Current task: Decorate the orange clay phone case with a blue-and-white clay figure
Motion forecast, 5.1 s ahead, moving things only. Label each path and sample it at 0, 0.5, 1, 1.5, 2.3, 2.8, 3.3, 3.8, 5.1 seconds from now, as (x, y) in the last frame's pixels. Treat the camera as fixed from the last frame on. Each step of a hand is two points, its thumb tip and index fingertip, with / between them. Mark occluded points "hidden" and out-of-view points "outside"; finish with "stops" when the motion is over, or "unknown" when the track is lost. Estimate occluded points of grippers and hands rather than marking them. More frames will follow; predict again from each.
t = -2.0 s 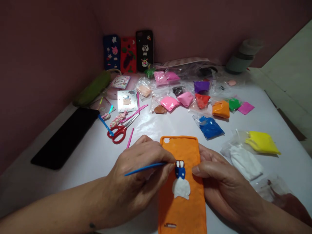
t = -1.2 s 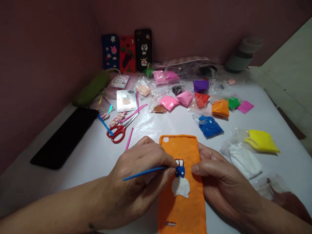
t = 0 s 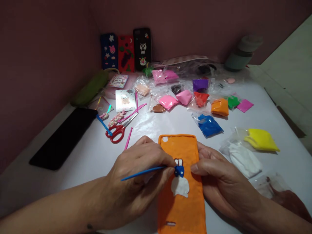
blue plastic sculpting knife: (147, 171) (146, 171) (145, 173) (146, 173) (147, 173) (147, 173) (147, 174) (145, 176) (146, 178)
right hand: (192, 175)/(179, 146) (191, 173)/(181, 146) (193, 172)/(181, 142) (192, 174)/(180, 141) (193, 175)/(182, 140) (195, 176)/(180, 143) stops

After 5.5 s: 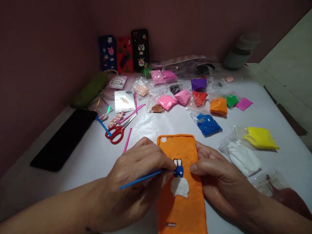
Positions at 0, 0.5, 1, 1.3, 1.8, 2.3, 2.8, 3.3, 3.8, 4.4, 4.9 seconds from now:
orange clay phone case: (181, 184) (181, 185) (181, 184) (181, 185) (181, 184) (181, 184) (181, 183) (181, 180) (159, 163) (167, 152) (167, 152)
blue plastic sculpting knife: (145, 177) (145, 176) (145, 176) (145, 175) (145, 175) (142, 175) (148, 140) (156, 132) (143, 121) (147, 132) (151, 137)
left hand: (163, 166)/(175, 175) (162, 167)/(177, 176) (163, 167)/(177, 174) (163, 165)/(177, 173) (164, 165)/(176, 172) (163, 166)/(176, 173) (154, 145)/(156, 166) (163, 135)/(154, 152) (156, 126)/(152, 134) (148, 133)/(152, 125) unknown
right hand: (192, 175)/(179, 143) (190, 174)/(178, 146) (191, 172)/(178, 144) (190, 173)/(177, 145) (190, 172)/(177, 146) (190, 174)/(178, 148) (189, 171)/(173, 140) (196, 164)/(185, 140) unknown

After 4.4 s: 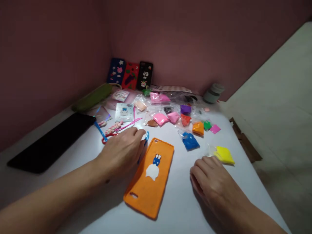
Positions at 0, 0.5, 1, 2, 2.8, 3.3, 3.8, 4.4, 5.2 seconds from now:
bag of dark brown clay: (248, 212) (248, 212) (248, 212) (209, 216) (211, 216) (207, 209) (209, 213) (213, 214) (207, 215)
right hand: (197, 175)/(195, 185) (183, 222)/(171, 223) (230, 200)/(245, 179) (202, 220)/(210, 191) (198, 217)/(202, 185) (205, 212)/(205, 179) (209, 211)/(217, 186) (212, 209)/(240, 200) (207, 213)/(222, 190)

